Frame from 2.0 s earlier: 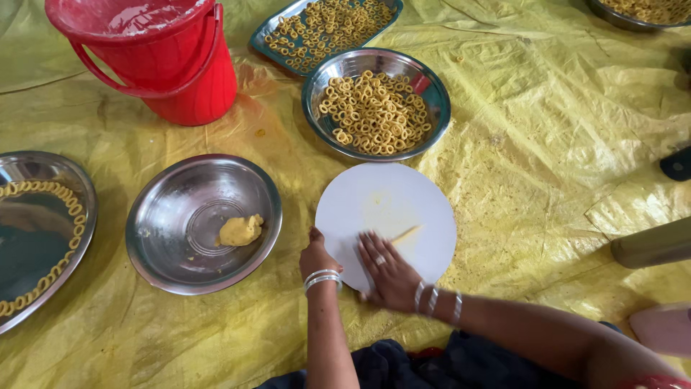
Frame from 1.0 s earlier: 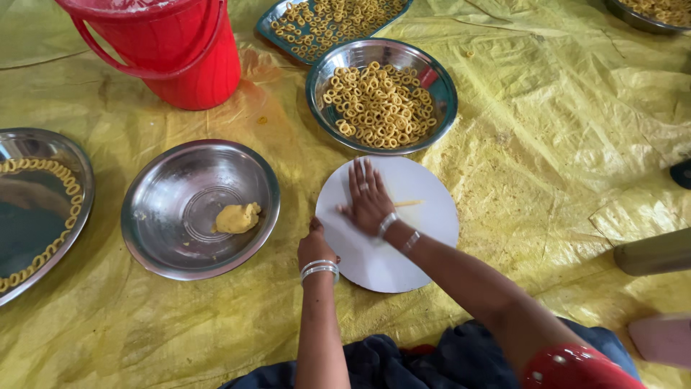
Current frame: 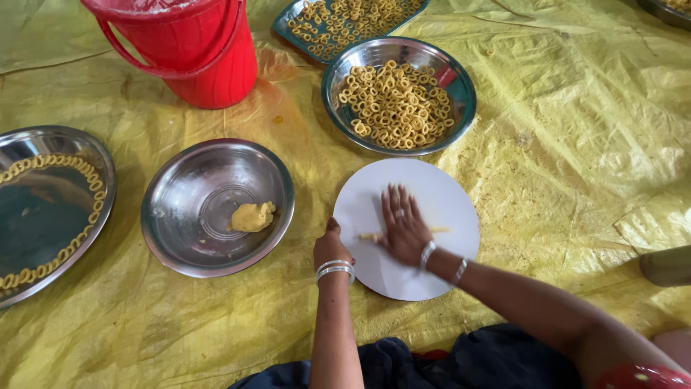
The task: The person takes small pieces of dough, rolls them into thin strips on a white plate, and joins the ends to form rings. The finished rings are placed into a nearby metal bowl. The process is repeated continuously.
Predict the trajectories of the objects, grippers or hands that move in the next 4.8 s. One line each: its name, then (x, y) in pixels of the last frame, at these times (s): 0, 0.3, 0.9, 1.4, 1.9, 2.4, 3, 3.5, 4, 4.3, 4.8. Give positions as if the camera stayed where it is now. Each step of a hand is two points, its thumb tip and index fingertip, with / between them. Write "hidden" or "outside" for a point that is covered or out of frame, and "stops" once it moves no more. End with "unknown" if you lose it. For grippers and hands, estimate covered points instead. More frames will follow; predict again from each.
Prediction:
yellow dough strip: (403, 232) (404, 214) (408, 226) (407, 229) (397, 204) (401, 220) (400, 230) (392, 225) (395, 202) (402, 242) (390, 211)
left hand: (339, 250)/(329, 217) (338, 234)/(332, 217) (346, 253)/(328, 212) (349, 259)/(329, 212) (347, 261)/(327, 214) stops
right hand: (370, 235)/(386, 190) (364, 209)/(384, 167) (361, 266)/(364, 220) (362, 283)/(360, 232) (353, 219)/(363, 177) (370, 250)/(374, 206) (390, 264)/(407, 219) (383, 247)/(394, 207) (391, 178)/(410, 144) (401, 247)/(422, 205) (361, 228)/(376, 185)

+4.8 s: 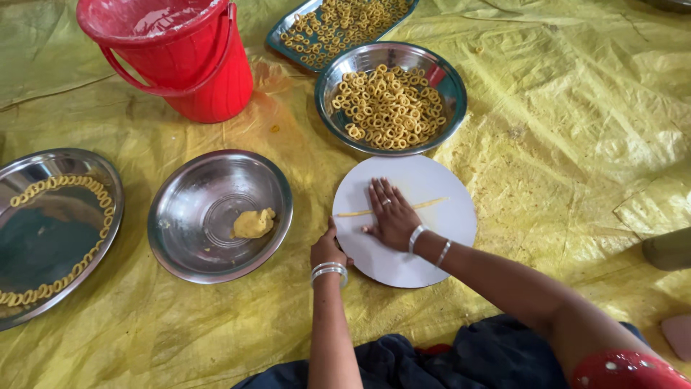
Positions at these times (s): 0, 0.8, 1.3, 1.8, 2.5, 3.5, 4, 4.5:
yellow dough strip: (391, 210) (391, 215) (391, 197) (393, 226) (394, 234) (396, 226) (383, 226) (367, 228)
left hand: (347, 259)/(330, 218) (340, 247)/(333, 225) (338, 242)/(325, 241) (340, 242)/(326, 241) (340, 244)/(327, 245) (354, 250)/(334, 246) (337, 249)/(319, 237) (400, 232)/(404, 237)
right hand: (362, 228)/(374, 185) (365, 236)/(376, 194) (391, 184)/(407, 151) (407, 223)/(420, 187) (401, 223)/(415, 184) (455, 200)/(471, 186) (438, 231)/(435, 221) (416, 234)/(415, 230)

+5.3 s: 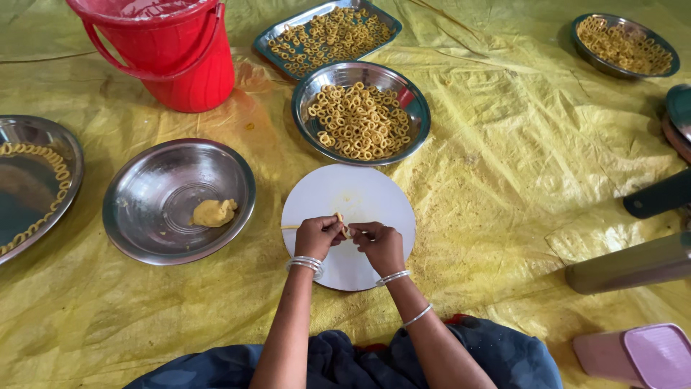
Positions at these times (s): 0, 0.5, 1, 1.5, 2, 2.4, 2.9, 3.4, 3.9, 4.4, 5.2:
yellow dough strip: (326, 223) (320, 228) (317, 229) (317, 230) (319, 229) (321, 227) (326, 230) (320, 229) (323, 223) (337, 213) (342, 224)
small dough ring: hidden (347, 238) (351, 245) (348, 252) (345, 248) (340, 254) (336, 148) hidden hidden hidden hidden
left hand: (342, 223)/(343, 220) (345, 233)/(344, 234) (346, 239)/(349, 245) (347, 242)/(349, 248) (344, 236)/(345, 249) (345, 247)/(341, 254) (344, 152)/(335, 153) (342, 247)/(349, 249) (340, 230)/(339, 222) (346, 222)/(348, 222) (349, 226)/(348, 234)
right hand: (354, 231)/(355, 227) (352, 235)/(351, 231) (354, 237)/(351, 231) (352, 241)/(344, 236) (359, 232)/(359, 230) (366, 238)/(361, 229) (356, 238)/(359, 232) (363, 236)/(363, 235) (366, 233)/(363, 227) (361, 229)/(360, 219) (354, 229)/(358, 207)

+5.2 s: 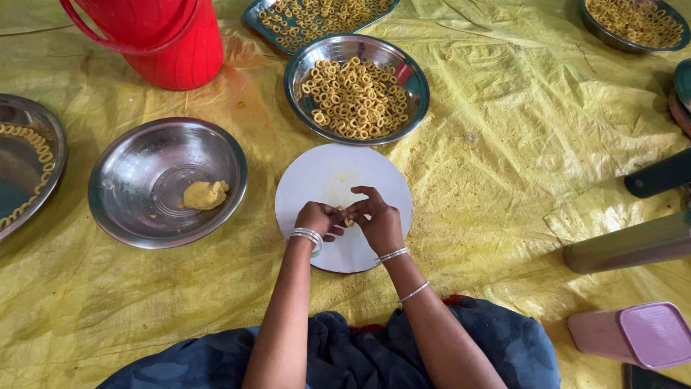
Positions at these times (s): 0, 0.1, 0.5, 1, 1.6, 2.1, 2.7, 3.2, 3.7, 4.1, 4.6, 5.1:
yellow dough strip: (338, 209) (340, 209) (343, 213) (345, 213) (345, 215) (340, 214) (351, 216) (344, 219) (343, 210) (342, 209) (344, 230) (347, 208)
small dough ring: (349, 221) (349, 222) (348, 226) (346, 224) (340, 224) (334, 117) hidden hidden hidden hidden hidden hidden
left hand: (345, 211)/(344, 218) (346, 213)/(345, 220) (346, 216)/(347, 225) (344, 221)/(344, 225) (341, 222)/(340, 224) (347, 122)/(335, 113) (328, 214)/(328, 214) (346, 209)/(333, 186) (398, 202)/(384, 165) (398, 210)/(390, 170) (396, 245)/(391, 206) (374, 207)/(361, 171)
right hand: (351, 214)/(354, 191) (351, 214)/(354, 193) (353, 220)/(345, 212) (368, 202)/(363, 203) (364, 207)/(366, 206) (364, 211)/(362, 206) (377, 211)/(375, 204) (388, 201)/(390, 196) (400, 189)/(404, 181) (399, 185)/(412, 174) (399, 183)/(415, 172) (404, 185)/(420, 174)

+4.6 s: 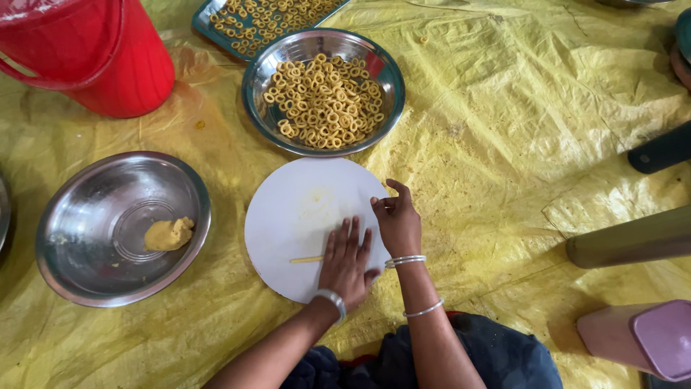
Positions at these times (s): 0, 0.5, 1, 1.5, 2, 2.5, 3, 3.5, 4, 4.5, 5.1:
yellow dough strip: (320, 258) (320, 233) (323, 212) (324, 235) (334, 245) (328, 221) (326, 229) (332, 255) (325, 219) (325, 215) (332, 234)
left hand: (378, 268)/(368, 225) (350, 228)/(331, 190) (351, 184)/(321, 153) (343, 237)/(334, 199) (348, 269)/(335, 223) (348, 216)/(333, 179) (361, 200)/(337, 164) (370, 255)/(351, 212) (388, 217)/(370, 176) (388, 202)/(365, 165) (351, 212)/(324, 177)
right hand: (372, 200)/(389, 184) (378, 200)/(396, 185) (373, 199)/(391, 185) (370, 201)/(388, 187) (368, 201)/(385, 187) (369, 201)/(385, 188) (376, 195)/(391, 184) (378, 194)/(395, 182) (417, 182)/(430, 174) (410, 184)/(421, 175) (409, 183)/(418, 175)

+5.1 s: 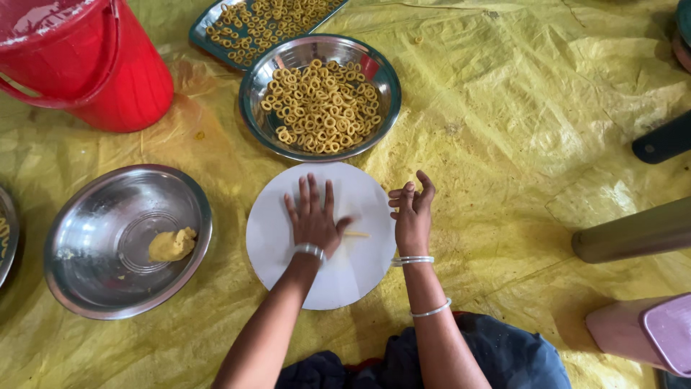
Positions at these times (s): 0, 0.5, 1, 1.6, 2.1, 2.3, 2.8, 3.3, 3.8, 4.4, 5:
yellow dough strip: (334, 234) (343, 249) (335, 215) (334, 217) (339, 234) (333, 215) (331, 244) (333, 240) (331, 235) (323, 237) (310, 217)
left hand: (352, 212)/(324, 177) (359, 257)/(344, 213) (348, 187)/(325, 151) (350, 231)/(327, 196) (344, 271)/(328, 227) (342, 229)/(323, 190) (332, 285)/(320, 241) (331, 261)/(309, 231) (344, 249)/(354, 254) (338, 233)/(342, 238) (316, 218)/(309, 208)
right hand: (409, 181)/(419, 173) (406, 182)/(415, 173) (406, 181)/(414, 174) (404, 183)/(412, 175) (402, 184)/(409, 176) (401, 184)/(408, 176) (396, 187)/(403, 178) (375, 201)/(382, 191) (366, 239)/(365, 230) (357, 240)/(355, 236) (340, 231)/(337, 230)

